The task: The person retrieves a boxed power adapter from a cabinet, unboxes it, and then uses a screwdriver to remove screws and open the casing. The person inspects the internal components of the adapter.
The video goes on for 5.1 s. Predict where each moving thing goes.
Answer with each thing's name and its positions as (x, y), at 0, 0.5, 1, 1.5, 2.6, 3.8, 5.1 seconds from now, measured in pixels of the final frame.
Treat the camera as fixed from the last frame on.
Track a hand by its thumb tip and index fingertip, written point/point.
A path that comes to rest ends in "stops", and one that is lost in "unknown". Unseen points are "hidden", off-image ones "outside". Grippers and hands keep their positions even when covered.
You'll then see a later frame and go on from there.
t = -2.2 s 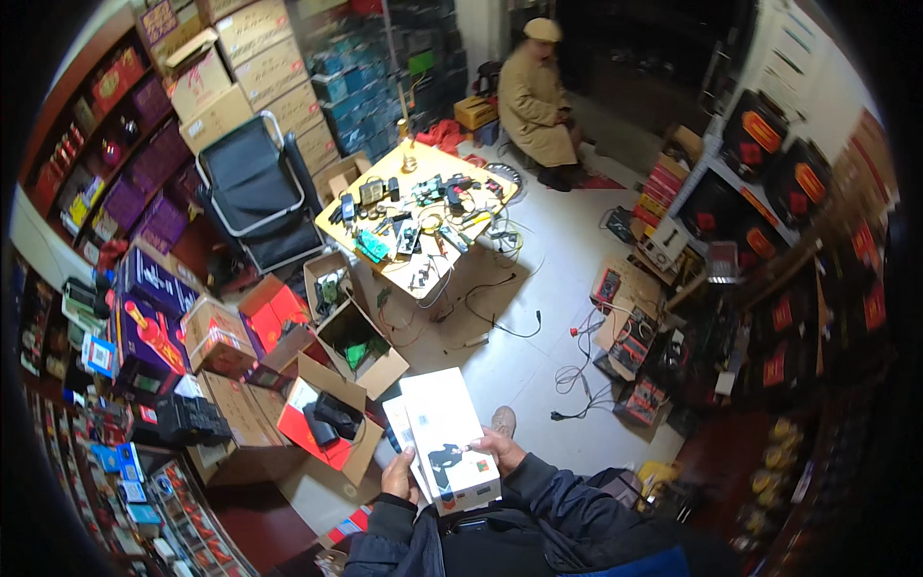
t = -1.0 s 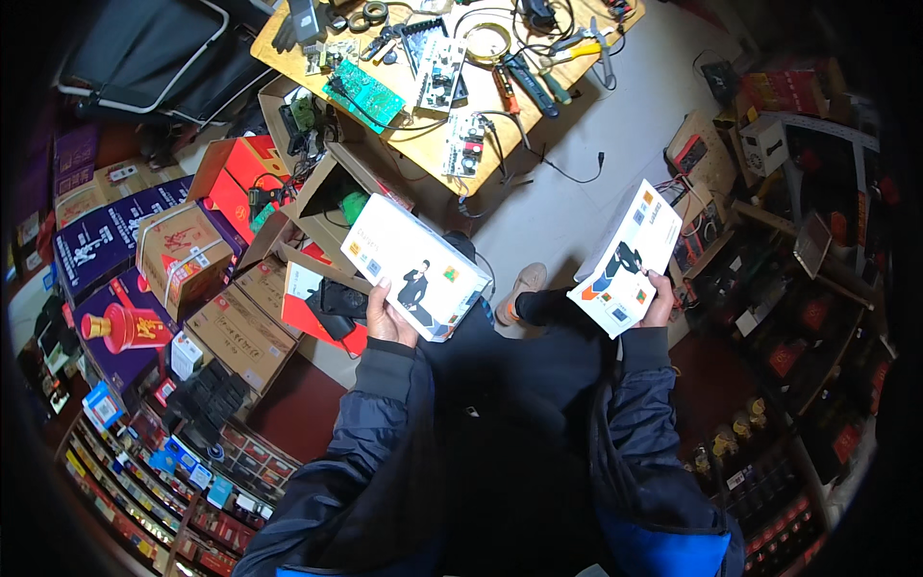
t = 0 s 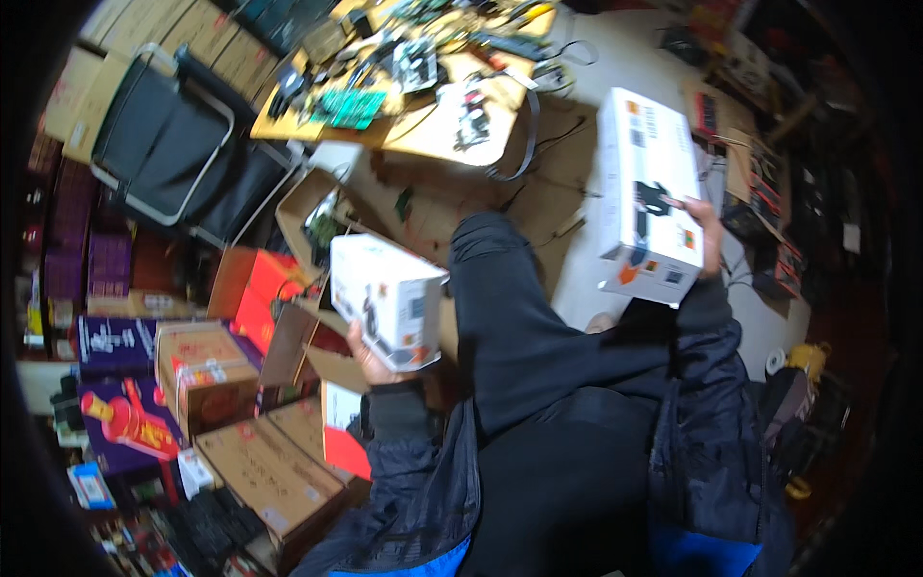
white charger box with man pictured and loose flap: (649, 196) (683, 162) (573, 224) (488, 293) (405, 285) (364, 305) (372, 326)
white charger box with man pictured: (387, 300) (361, 314) (345, 413) (352, 449) (357, 411) stops
black bundled power cord with plug: hidden hidden hidden hidden hidden (405, 298) (437, 316)
left hand: (349, 322)/(372, 288) (335, 336)/(343, 313) (331, 442)/(331, 421) (345, 477)/(341, 456) (348, 318)/(384, 275) (330, 334)/(359, 297) (345, 341)/(363, 313)
right hand: (690, 204)/(671, 207) (737, 185)/(707, 172) (631, 222)/(601, 216) (508, 267)/(489, 267) (421, 239)/(411, 269) (423, 287)/(399, 276) (435, 333)/(432, 313)

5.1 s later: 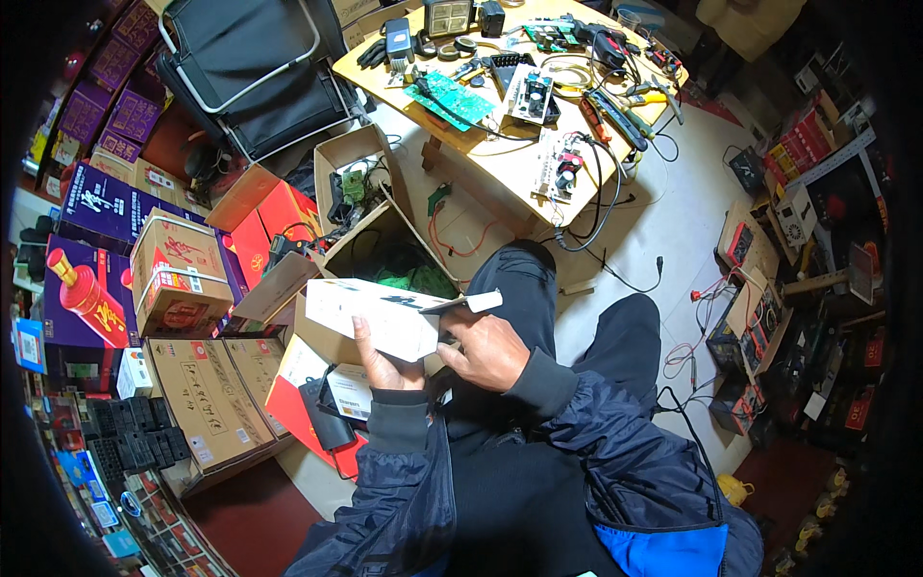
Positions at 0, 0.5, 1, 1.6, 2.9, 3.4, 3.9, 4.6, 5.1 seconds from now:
white charger box with man pictured and loose flap: (382, 317) (352, 324) (347, 334) (305, 337) (387, 283) (402, 304) (422, 331) (332, 380) (281, 352)
black bundled power cord with plug: (448, 335) (439, 343) (409, 328) (417, 396) (436, 380) hidden hidden hidden hidden
left hand: (351, 320)/(374, 297) (320, 314)/(341, 293) (327, 319)/(361, 297) (291, 350)/(331, 303) (368, 303)/(396, 280) (382, 285)/(403, 274) (406, 271)/(427, 263) (333, 350)/(357, 321) (272, 345)/(296, 342)
right hand: (442, 350)/(444, 329) (465, 354)/(475, 338) (442, 338)/(441, 320) (440, 391)/(423, 345) (453, 371)/(425, 302) (429, 340)/(426, 307) (395, 326)/(402, 316) (475, 370)/(458, 315) (481, 351)/(472, 317)

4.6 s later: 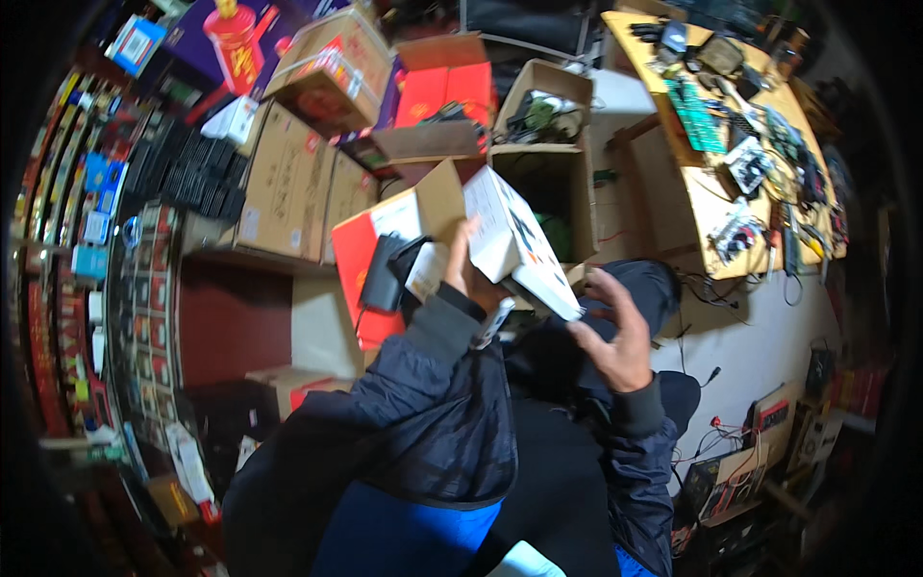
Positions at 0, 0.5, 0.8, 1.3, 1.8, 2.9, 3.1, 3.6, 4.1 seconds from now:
white charger box with man pictured and loose flap: (513, 242) (433, 180) (469, 192) (441, 201) (459, 203) stops
white charger box with man pictured: (430, 274) (430, 274) (430, 274) (430, 274) (463, 277) (678, 181) (694, 194) (619, 196) (596, 195)
left hand: (465, 225)/(499, 218) (392, 184)/(410, 198) (464, 200)/(423, 214) (440, 217)/(446, 223) (421, 269)/(415, 284) (493, 190)/(534, 156) (521, 192)/(547, 164) (483, 168)/(498, 158) (464, 176)/(478, 159)
right hand: (577, 329)/(598, 276) (582, 319)/(593, 287) (582, 316)/(589, 290) (589, 318)/(594, 297) (601, 322)/(606, 302) (618, 257)/(610, 221) (614, 274)/(609, 230) (583, 300)/(594, 243) (571, 283)/(553, 290)

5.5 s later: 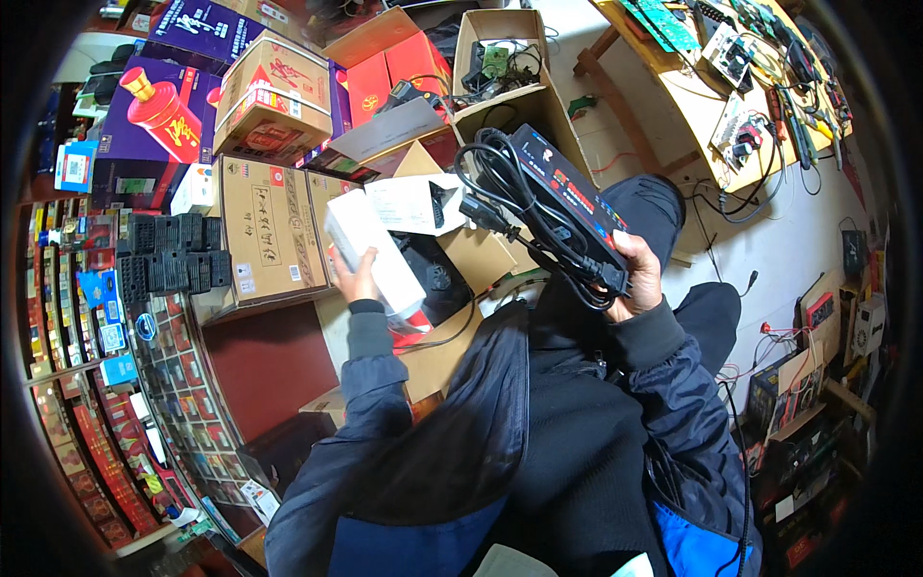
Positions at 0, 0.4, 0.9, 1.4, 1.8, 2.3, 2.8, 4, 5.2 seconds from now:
white charger box with man pictured: (375, 255) (425, 241) stops
black power adapter with cables: (555, 206) (556, 193) (577, 194) (557, 209) (544, 213) (554, 212) (543, 207) (517, 210) (577, 202)
left hand: (372, 247)/(340, 244) (472, 228)/(471, 204) (516, 204)/(530, 181) (516, 202)/(556, 168) (531, 192)/(552, 184) (535, 227)/(543, 188) (533, 233)/(522, 182) (474, 190)/(532, 168) (523, 157)/(607, 167)
right hand: (620, 234)/(581, 218) (600, 233)/(598, 198) (640, 223)/(597, 204) (607, 223)/(569, 226) (576, 269)/(586, 226) (604, 245)/(589, 244) (616, 234)/(644, 203) (625, 239)/(631, 266) (832, 156)/(832, 158)

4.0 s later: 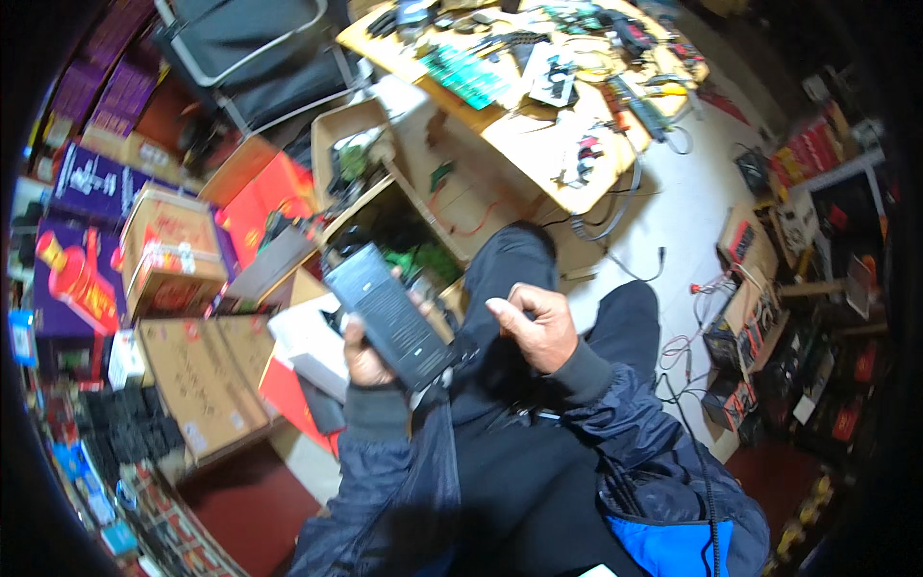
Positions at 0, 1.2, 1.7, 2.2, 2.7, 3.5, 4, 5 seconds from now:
black power adapter with cables: (389, 317) (437, 292) (441, 308) (441, 317) (423, 321) (432, 307) (432, 312) (435, 325)
green-handled screwdriver: hidden (688, 115) (645, 233) (580, 268) (674, 126) hidden hidden hidden
orange and black screwdriver: (616, 110) (616, 110) (616, 110) (616, 110) (616, 110) (627, 115) (670, 222) (533, 294)
left hand: (342, 318)/(393, 271) (374, 272)/(457, 245) (387, 287)/(449, 269) (377, 299)/(448, 268) (364, 302)/(431, 272) (370, 291)/(439, 263) (377, 290)/(436, 270) (412, 308)/(438, 288)
right hand: (493, 306)/(510, 326) (689, 110)/(691, 110) (674, 245)/(682, 209) (604, 274)/(621, 239) (670, 119)/(678, 119) (618, 112)/(640, 116) (700, 219)/(721, 170) (555, 282)/(581, 264)

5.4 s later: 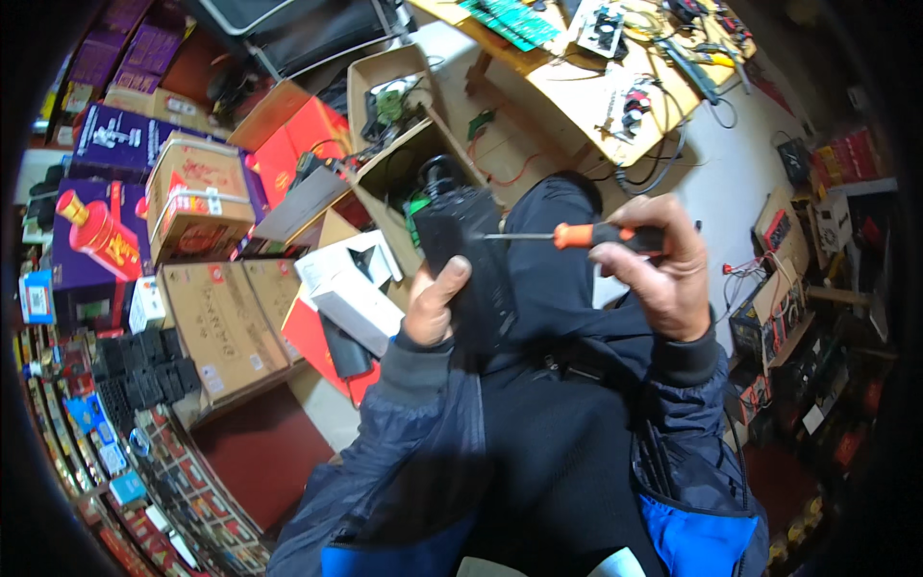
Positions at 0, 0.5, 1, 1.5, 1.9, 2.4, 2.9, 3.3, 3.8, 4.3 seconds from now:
black power adapter with cables: (467, 270) (437, 272) (437, 269) (437, 259) (445, 264) (450, 270) (460, 274) stops
orange and black screwdriver: (580, 235) (564, 251) (566, 260) (560, 268) (558, 293) (566, 294) (571, 292) (574, 293) (571, 295) (571, 282)
left hand: (453, 257)/(464, 234) (431, 264)/(438, 236) (441, 268)/(439, 231) (444, 263)/(440, 228) (454, 286)/(450, 232) (470, 288)/(458, 234) (479, 284)/(468, 231) (485, 290)/(467, 226) (488, 287)/(471, 228) (480, 281)/(469, 234)
right hand: (595, 255)/(617, 228) (579, 278)/(578, 251) (575, 275)/(564, 250) (563, 278)/(546, 254) (560, 305)/(541, 287) (562, 301)/(543, 289) (566, 306)/(553, 293) (568, 309)/(553, 290) (563, 307)/(552, 291) (572, 299)/(562, 276)

